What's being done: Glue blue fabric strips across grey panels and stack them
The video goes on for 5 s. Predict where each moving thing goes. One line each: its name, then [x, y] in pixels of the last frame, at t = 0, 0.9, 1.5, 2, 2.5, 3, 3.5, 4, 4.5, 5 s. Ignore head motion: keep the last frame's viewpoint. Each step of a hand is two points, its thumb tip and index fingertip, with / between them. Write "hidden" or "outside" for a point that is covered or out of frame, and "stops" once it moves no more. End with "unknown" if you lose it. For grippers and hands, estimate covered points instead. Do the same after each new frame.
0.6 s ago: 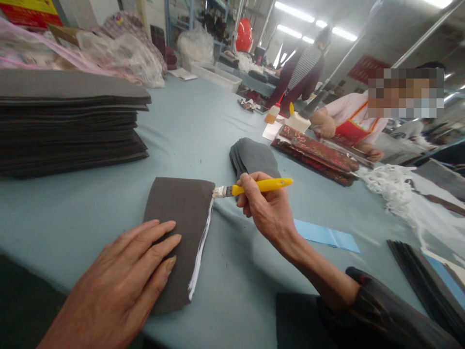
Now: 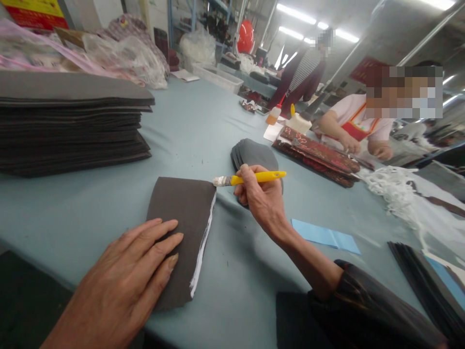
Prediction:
yellow-handled glue brush: [250, 178] [268, 195] [233, 240] [174, 292] [166, 255] [176, 202] [179, 167] [189, 170] [446, 295] hidden
left hand: [167, 265]/[184, 241] [172, 265]/[182, 241] [230, 267]/[217, 229] [225, 258]/[232, 237] [230, 263]/[233, 230] [235, 266]/[218, 226] [230, 270]/[216, 228] [229, 267]/[215, 227] [177, 324]/[178, 257] [187, 329]/[176, 256]
right hand: [237, 162]/[238, 179] [257, 171]/[255, 194] [207, 205]/[216, 232] [125, 281]/[162, 315] [128, 239]/[156, 267] [144, 188]/[164, 210] [159, 154]/[169, 172] [160, 145]/[179, 172] [404, 244]/[353, 261] unknown

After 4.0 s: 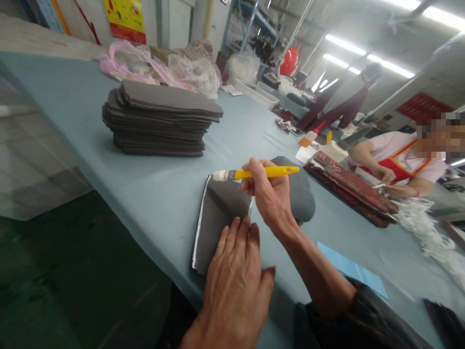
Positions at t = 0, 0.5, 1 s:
yellow-handled glue brush: [256, 173] outside outside
left hand: [263, 260]/[255, 224] [225, 288]/[221, 240] [237, 292]/[220, 238]
right hand: [246, 150]/[242, 172] [449, 259]/[398, 272] outside

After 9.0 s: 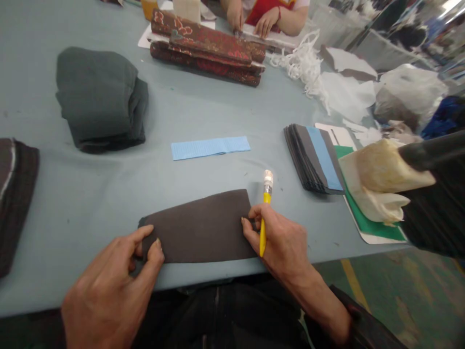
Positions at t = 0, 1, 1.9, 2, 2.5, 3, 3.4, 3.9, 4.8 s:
yellow-handled glue brush: [265, 211] [257, 213] [251, 214] [251, 214] [253, 216] [252, 214] [233, 222] [238, 216] [252, 215]
right hand: [249, 217]/[251, 220] [239, 219]/[239, 220] [230, 229]/[240, 225] [230, 229]/[240, 225] [229, 230]/[240, 226] [231, 227]/[235, 224] [223, 236]/[216, 232] [214, 257]/[219, 224] [229, 251]/[233, 220]

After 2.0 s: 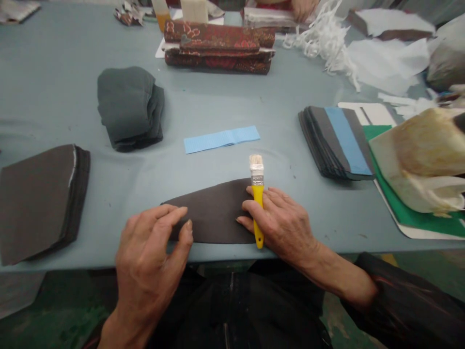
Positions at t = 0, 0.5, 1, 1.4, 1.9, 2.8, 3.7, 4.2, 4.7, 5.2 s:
yellow-handled glue brush: [258, 200] [259, 201] [258, 199] [241, 208] [246, 203] [260, 202] [259, 203] [261, 198] [223, 198] [251, 191]
left hand: [184, 223]/[186, 210] [208, 216]/[215, 200] [206, 219]/[219, 199] [206, 218]/[218, 199] [205, 222]/[207, 203] [197, 226]/[198, 206] [221, 217]/[203, 188] [206, 213]/[198, 188] [203, 213]/[202, 189] [209, 215]/[200, 189]
right hand: [237, 213]/[248, 211] [235, 214]/[248, 212] [239, 212]/[242, 209] [231, 221]/[225, 217] [224, 239]/[228, 210] [237, 235]/[241, 206] [241, 229]/[241, 207] [241, 219]/[237, 204] [211, 214]/[205, 205] [230, 222]/[231, 196]

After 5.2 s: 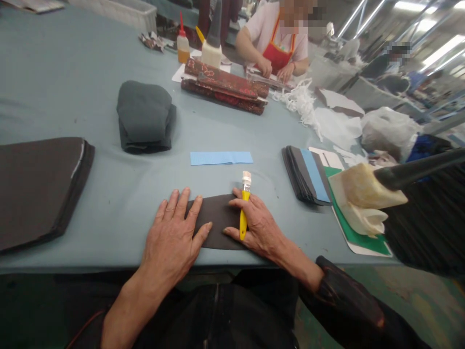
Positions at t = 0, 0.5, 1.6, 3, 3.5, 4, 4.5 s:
yellow-handled glue brush: [245, 205] [247, 206] [245, 206] [261, 210] [199, 219] [198, 213] [194, 219]
left hand: [206, 222]/[200, 198] [206, 223]/[198, 198] [232, 222]/[225, 195] [246, 228]/[234, 200] [234, 229]/[247, 204] [232, 233]/[245, 215] [233, 233]/[254, 207]
right hand: [224, 231]/[228, 207] [224, 239]/[230, 207] [222, 256]/[230, 207] [258, 214]/[239, 200] [190, 201]/[201, 225] [185, 198]/[198, 216] [182, 201]/[194, 225]

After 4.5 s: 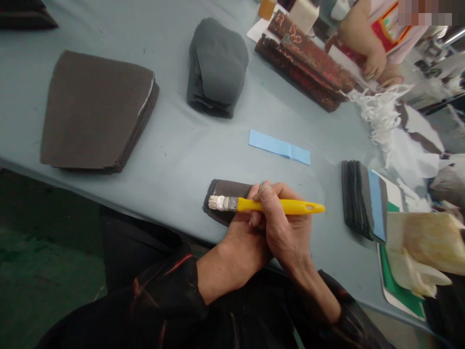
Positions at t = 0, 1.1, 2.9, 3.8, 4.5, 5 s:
yellow-handled glue brush: [265, 206] [269, 201] [273, 198] [275, 201] [371, 229] [359, 236]
right hand: [260, 181]/[258, 211] [266, 176]/[262, 201] [269, 178]/[264, 202] [287, 178]/[271, 199] [412, 222]/[361, 225] [386, 222]/[343, 232]

